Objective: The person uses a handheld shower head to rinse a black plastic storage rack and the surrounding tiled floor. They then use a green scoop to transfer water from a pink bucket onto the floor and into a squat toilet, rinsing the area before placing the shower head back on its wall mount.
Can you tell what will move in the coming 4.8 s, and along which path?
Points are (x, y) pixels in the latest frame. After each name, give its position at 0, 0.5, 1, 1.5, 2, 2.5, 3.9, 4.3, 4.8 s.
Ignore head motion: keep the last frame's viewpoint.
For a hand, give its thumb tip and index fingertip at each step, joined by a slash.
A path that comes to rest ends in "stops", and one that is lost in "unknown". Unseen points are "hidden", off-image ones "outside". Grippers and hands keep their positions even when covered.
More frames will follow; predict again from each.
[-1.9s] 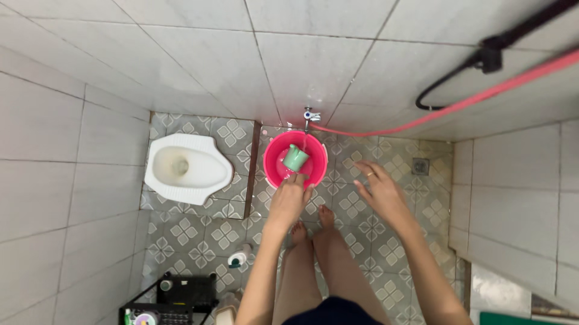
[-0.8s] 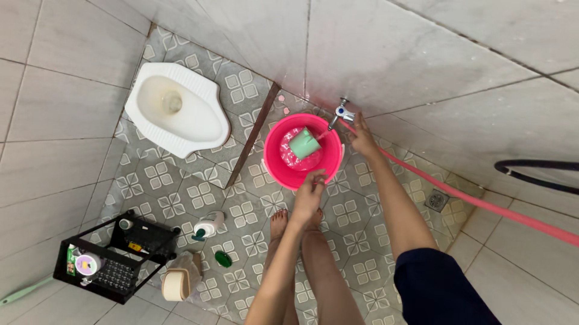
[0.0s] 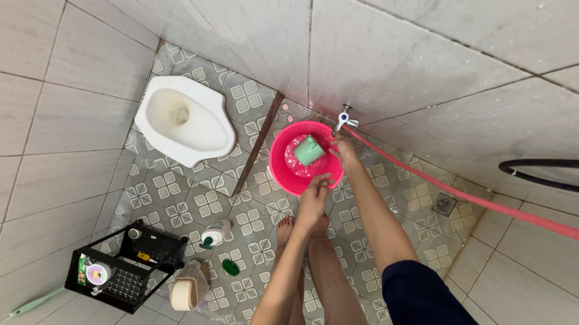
left hand: (325, 182)/(328, 176) (310, 205)/(310, 192) (217, 259)/(221, 252) (132, 323)/(141, 311) outside/(114, 324) outside unknown
right hand: (333, 138)/(334, 128) (331, 186)/(333, 175) (271, 235)/(264, 226) (180, 303)/(177, 298) outside outside unknown

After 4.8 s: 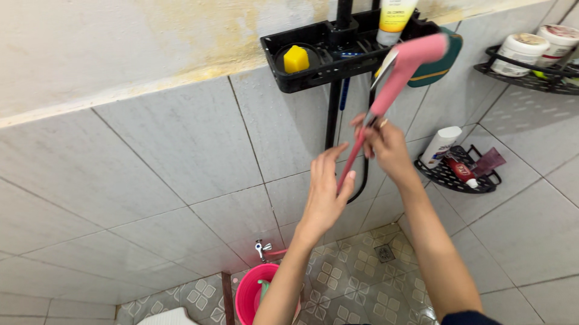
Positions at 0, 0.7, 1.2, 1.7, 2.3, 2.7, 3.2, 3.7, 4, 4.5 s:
pink handheld shower head: (404, 67) (381, 151) (379, 137) (346, 126) (360, 112) (365, 114) (390, 110) (424, 111) (426, 143) (451, 128)
left hand: (353, 173)/(343, 143) (395, 171)/(377, 140) (375, 152)/(376, 139) (340, 133)/(338, 124) (336, 124)/(337, 116) (339, 151)/(340, 148) (346, 168)/(349, 169) (352, 174)/(357, 176) (363, 181)/(366, 185) (380, 186)/(382, 190)
right hand: (366, 129)/(357, 125) (388, 191)/(376, 157) (391, 168)/(373, 154) (362, 152)/(340, 139) (372, 138)/(349, 128) (381, 139)/(355, 128) (402, 136)/(375, 125) (437, 139)/(408, 126) (441, 165)/(409, 154) (464, 152)/(432, 144)

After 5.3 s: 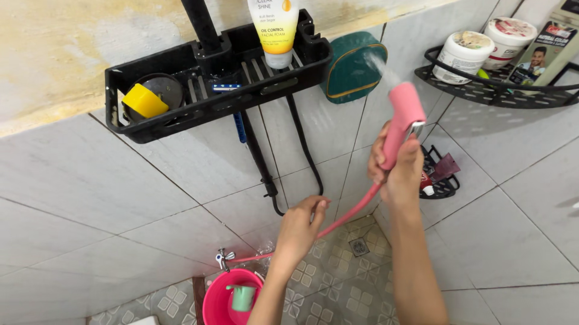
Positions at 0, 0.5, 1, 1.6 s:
left hand: (324, 202)/(325, 200) (321, 200)/(324, 197) (324, 195)/(325, 188) (323, 199)/(322, 188)

